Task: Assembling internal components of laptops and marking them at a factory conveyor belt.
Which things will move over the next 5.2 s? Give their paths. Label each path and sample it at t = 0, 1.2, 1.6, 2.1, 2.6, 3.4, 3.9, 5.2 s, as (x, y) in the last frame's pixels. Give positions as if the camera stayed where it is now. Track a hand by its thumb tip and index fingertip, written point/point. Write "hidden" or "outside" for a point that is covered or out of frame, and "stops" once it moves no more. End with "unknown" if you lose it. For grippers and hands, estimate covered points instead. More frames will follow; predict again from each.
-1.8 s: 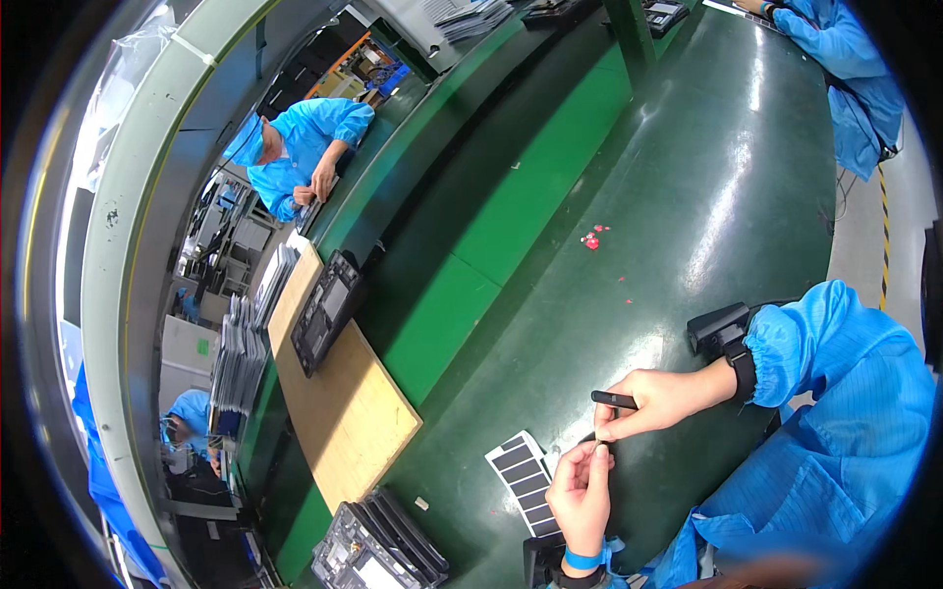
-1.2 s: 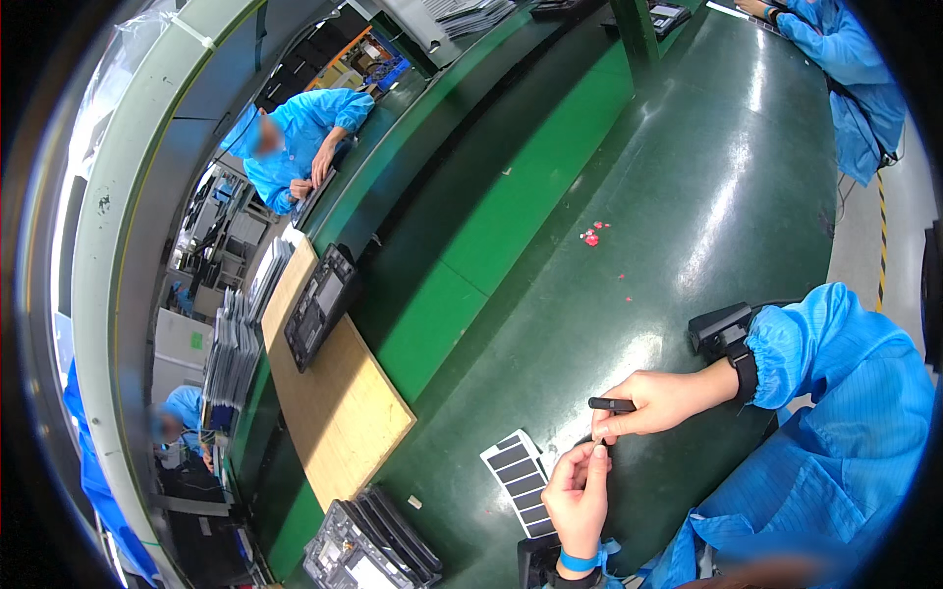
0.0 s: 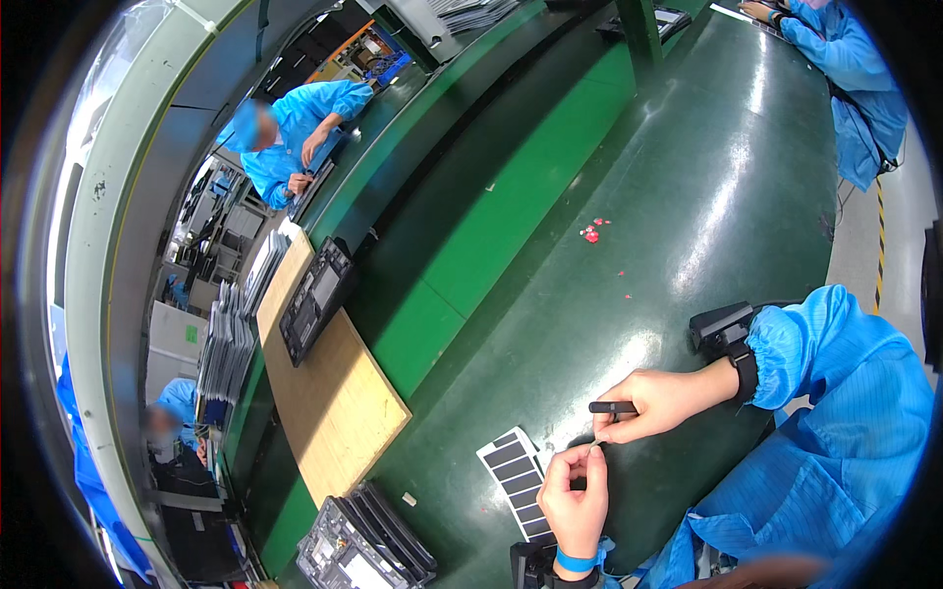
black tweezers: (614, 408) (612, 403) (611, 401) (614, 404) (613, 407) (615, 415) (615, 411) (619, 435)

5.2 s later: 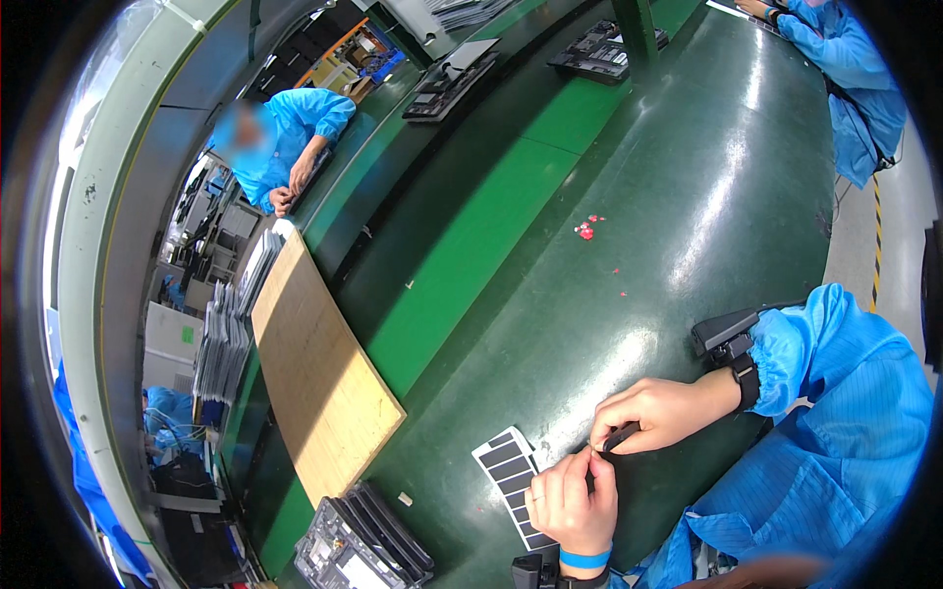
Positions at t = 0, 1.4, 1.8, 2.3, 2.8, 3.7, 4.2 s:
black tweezers: (622, 434) (617, 402) (612, 415) (621, 417) (619, 409) (621, 402) (616, 401)
left hand: (589, 457)/(585, 454) (597, 456)/(598, 452) (592, 454)/(592, 452) (602, 455)/(600, 452) (599, 452)/(592, 452) (594, 447)/(581, 443) (591, 444)/(589, 435)

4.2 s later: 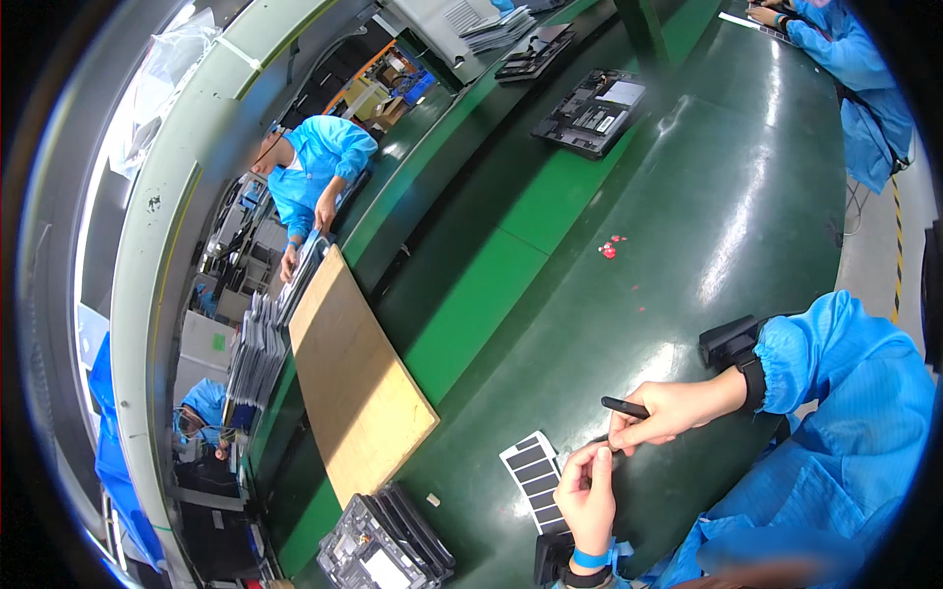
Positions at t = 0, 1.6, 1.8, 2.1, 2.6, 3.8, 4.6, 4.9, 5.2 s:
black tweezers: (626, 408) (635, 354) (647, 173) (619, 136) (578, 90) (713, 326) (681, 378) stops
sheet of black stickers: (536, 480) (536, 480) (536, 480) (536, 480) (536, 480) (652, 487) (651, 496) stops
open laptop chassis: (591, 113) (591, 113) (591, 113) (574, 140) (538, 153) (665, 390) stops
small thin strip: (606, 443) hidden hidden hidden (465, 480) stops
left hand: (603, 449)/(602, 441) (486, 475)/(478, 468) (459, 497)/(465, 495) (460, 473)/(453, 471) (442, 490)/(433, 483) (652, 436)/(629, 409) (650, 442)/(642, 441) stops
right hand: (616, 443)/(617, 452) (618, 382)/(609, 383) (633, 180)/(635, 184) (621, 113)/(630, 101) (574, 111)/(581, 113) (688, 356)/(688, 374) (670, 418)/(652, 411) stops

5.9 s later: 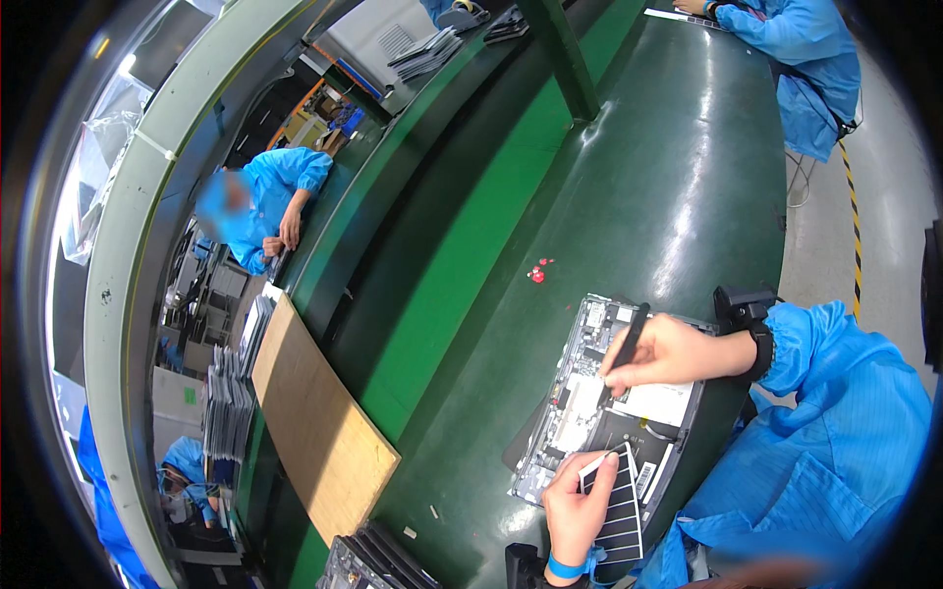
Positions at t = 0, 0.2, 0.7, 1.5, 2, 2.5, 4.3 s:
black tweezers: (626, 349) (619, 347) (618, 353) (629, 335) (643, 378) (659, 363) (633, 323)
sheet of black stickers: (617, 507) (615, 500) (616, 500) (616, 500) (623, 495) (629, 498) (624, 457)
right hand: (614, 385)/(604, 379) (608, 375)/(602, 373) (605, 385)/(600, 382) (613, 361)/(604, 356) (631, 415)/(614, 410) (644, 403)/(630, 400) (621, 359)/(607, 354)

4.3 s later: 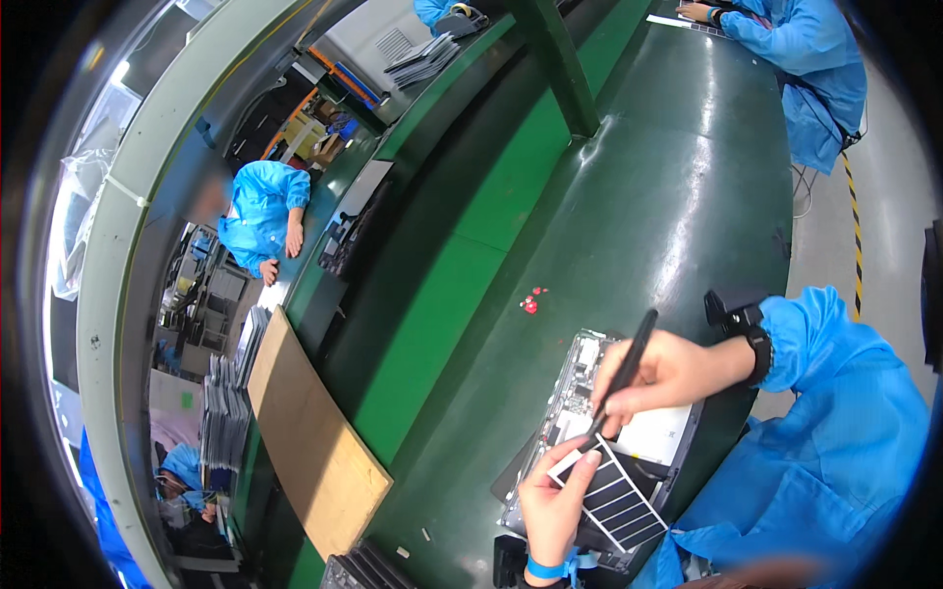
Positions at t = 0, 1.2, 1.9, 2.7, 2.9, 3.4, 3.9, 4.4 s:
black tweezers: (625, 371) (580, 421) (581, 425) (564, 436) (563, 392) (555, 385) (554, 383) (537, 261)
sheet of black stickers: (611, 495) (566, 563) (568, 556) (571, 564) (569, 567) (588, 564) stops
left hand: (594, 452)/(586, 442) (565, 505)/(557, 503) (558, 505)/(550, 501) (570, 504)/(561, 502) (570, 506)/(561, 503) (593, 519)/(583, 515) unknown
right hand: (610, 408)/(596, 401) (570, 460)/(562, 452) (565, 459)/(568, 441) (548, 461)/(559, 441) (545, 423)/(551, 407) (545, 418)/(553, 410) (542, 412)/(550, 405) (528, 274)/(534, 273)

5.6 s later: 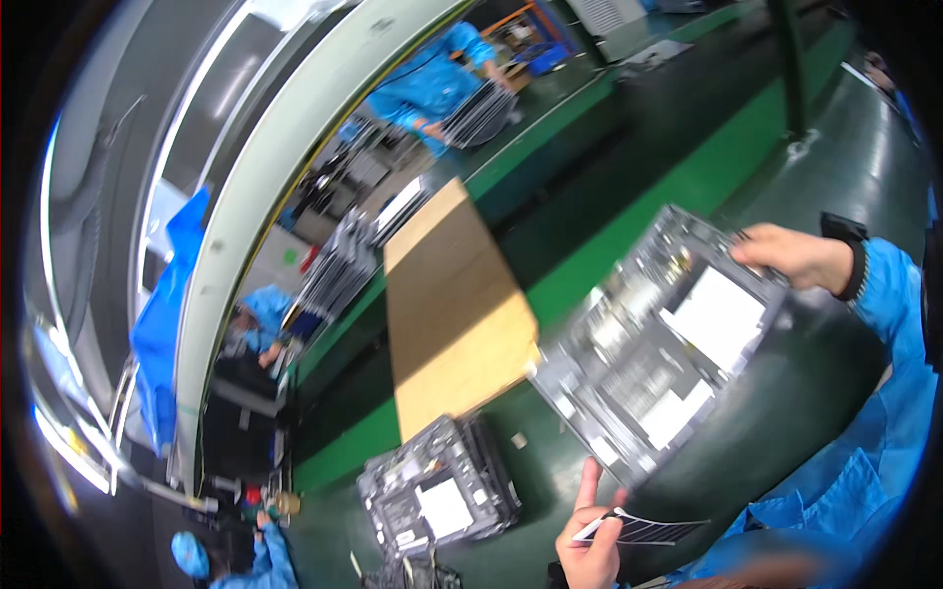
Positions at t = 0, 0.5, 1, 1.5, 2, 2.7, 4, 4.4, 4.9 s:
black tweezers: hidden hidden (607, 355) (742, 357) (730, 391) (729, 394) stops
sheet of black stickers: (648, 530) (579, 578) (623, 474) stops
open laptop chassis: (659, 345) (445, 265) stops
small thin strip: (561, 427) (561, 427) (561, 427) (639, 428) (712, 423) (714, 429) stops
left hand: (614, 514)/(612, 513) (546, 565)/(548, 563) (570, 440)/(546, 427) (576, 437)/(580, 443) (703, 431)/(704, 426) stops
right hand: (733, 254)/(732, 270) (497, 256)/(504, 252) (593, 377)/(595, 378) (723, 344)/(722, 384) (725, 416)/(717, 413) (724, 420)/(722, 421) stops

